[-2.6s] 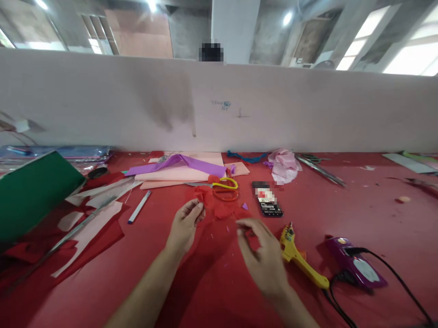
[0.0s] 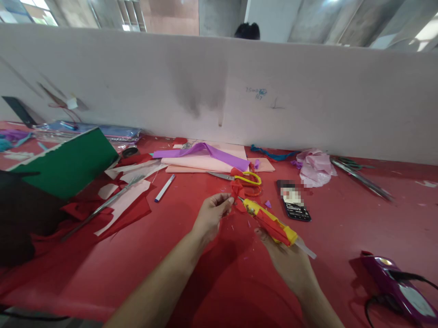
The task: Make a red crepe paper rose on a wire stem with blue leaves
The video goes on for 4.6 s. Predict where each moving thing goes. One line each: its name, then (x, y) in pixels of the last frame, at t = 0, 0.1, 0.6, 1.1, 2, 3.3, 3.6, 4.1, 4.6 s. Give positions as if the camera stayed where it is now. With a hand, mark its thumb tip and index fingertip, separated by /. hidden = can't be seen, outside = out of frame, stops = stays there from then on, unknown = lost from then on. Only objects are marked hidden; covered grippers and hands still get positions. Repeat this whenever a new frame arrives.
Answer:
yellow hot glue gun: (272, 224) (270, 222) (270, 222) (273, 224) (314, 245) (317, 248) stops
right hand: (258, 225)/(257, 221) (257, 225)/(254, 220) (257, 223)/(255, 224) (258, 226)/(256, 226) (323, 258)/(317, 253) (239, 201)/(241, 197) (240, 202)/(242, 196) (239, 204)/(240, 200) (237, 205)/(239, 200)

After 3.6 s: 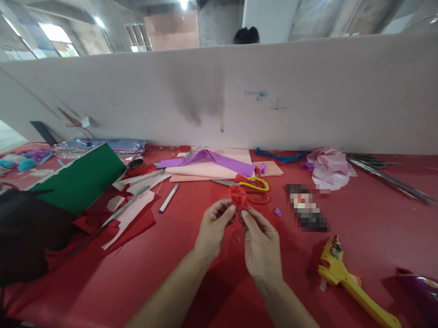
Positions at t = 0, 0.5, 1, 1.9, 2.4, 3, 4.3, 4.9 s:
red crepe paper rose on wire stem: (239, 198) (238, 199) (243, 200) (237, 195) (240, 201) (244, 202) (248, 204) (243, 205)
left hand: (235, 208)/(234, 205) (235, 208)/(234, 205) (238, 211)/(238, 205) (236, 210)/(234, 203) (236, 212)/(233, 207) (238, 211)/(233, 206) (241, 215)/(235, 210) (241, 216)/(233, 211)
right hand: (243, 213)/(245, 206) (242, 216)/(244, 210) (241, 217)/(242, 211) (240, 224)/(234, 208) (252, 198)/(246, 200) (258, 206)/(259, 206) (243, 213)/(249, 204) (240, 215)/(241, 207)

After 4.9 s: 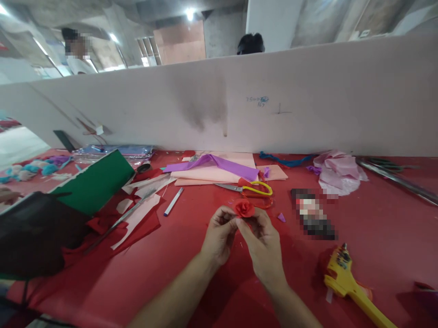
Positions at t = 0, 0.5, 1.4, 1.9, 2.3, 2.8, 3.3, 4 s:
red crepe paper rose on wire stem: (244, 210) (244, 209) (239, 207) (244, 209) (238, 204) (234, 203) (234, 203) (229, 208)
left hand: (241, 221)/(234, 216) (242, 222)/(232, 221) (240, 224)/(231, 219) (245, 226)/(233, 225) (239, 220)/(230, 217) (235, 218)/(228, 212) (235, 220)/(228, 212) (235, 220)/(235, 214)
right hand: (241, 220)/(242, 212) (239, 220)/(244, 212) (238, 223)/(241, 213) (241, 220)/(244, 213) (234, 223)/(244, 208) (243, 217)/(242, 219) (235, 219)/(233, 216) (237, 219)/(236, 221)

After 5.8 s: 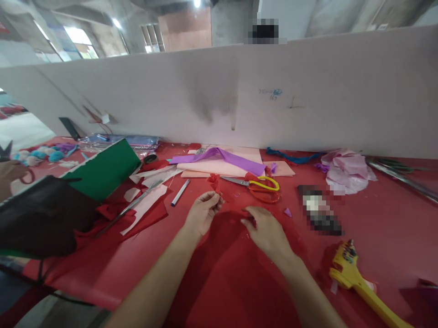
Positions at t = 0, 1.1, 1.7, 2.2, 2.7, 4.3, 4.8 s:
red crepe paper rose on wire stem: (214, 181) (226, 191) (228, 191) (237, 202) (235, 199) (232, 193) (231, 192)
yellow hot glue gun: (348, 271) (348, 271) (348, 271) (348, 271) (348, 271) (360, 252) (277, 219)
red crepe paper petal: (249, 216) (247, 198) (259, 227) (249, 213) (241, 204) (259, 211) (259, 211)
left hand: (221, 196)/(216, 197) (233, 207)/(228, 207) (234, 207)/(229, 207) (242, 215)/(242, 210) (241, 212)/(241, 208) (232, 207)/(231, 205) (232, 206)/(232, 205)
right hand: (247, 218)/(245, 217) (248, 209)/(254, 195) (254, 219)/(252, 216) (242, 217)/(250, 215) (242, 218)/(248, 215) (329, 258)/(329, 252) (261, 230)/(263, 233)

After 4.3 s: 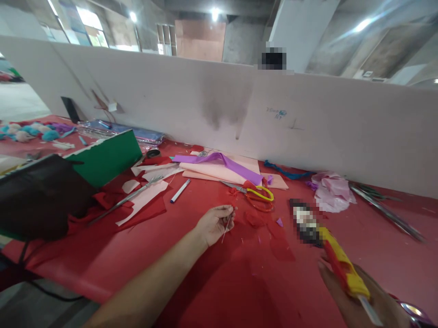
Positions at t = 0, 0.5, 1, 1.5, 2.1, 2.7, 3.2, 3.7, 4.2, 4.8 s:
yellow hot glue gun: (340, 262) (269, 225) (264, 224) (266, 225) (267, 226) (263, 233) (258, 235) (261, 230) stops
right hand: (316, 264)/(315, 260) (257, 234)/(258, 237) (252, 234)/(257, 242) (254, 233)/(265, 251) (256, 234)/(266, 255) (256, 241)/(273, 269) (251, 244)/(273, 278) (255, 238)/(271, 267) (254, 237)/(271, 266) (255, 234)/(271, 264)

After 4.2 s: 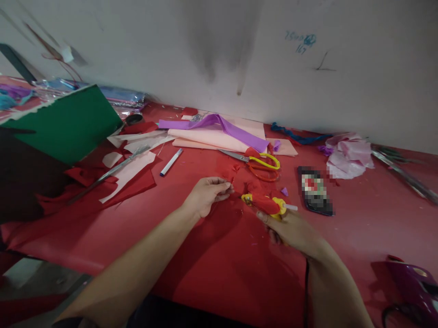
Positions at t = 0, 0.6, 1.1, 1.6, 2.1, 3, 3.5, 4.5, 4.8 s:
red crepe paper rose on wire stem: (235, 171) (235, 171) (233, 171) (225, 156) (220, 155) (217, 158) (235, 165) (246, 173) (246, 174)
yellow hot glue gun: (265, 204) (266, 201) (303, 222) (338, 244) (351, 250) stops
red crepe paper petal: (258, 188) (258, 188) (258, 188) (258, 188) (258, 188) (241, 181) (262, 181) stops
left hand: (233, 184)/(231, 186) (234, 184)/(230, 186) (234, 184)/(230, 187) (223, 173)/(222, 173) (217, 172)/(216, 170) (219, 173)/(216, 172) (236, 183)/(232, 182) (242, 189)/(240, 186) (244, 189)/(242, 187)
right hand: (256, 211)/(274, 239) (257, 207)/(274, 236) (291, 231)/(296, 237) (357, 260)/(339, 247) (355, 257)/(354, 247) (239, 186)/(240, 185) (263, 183)/(264, 181) (263, 183)/(264, 186) (261, 184)/(261, 186)

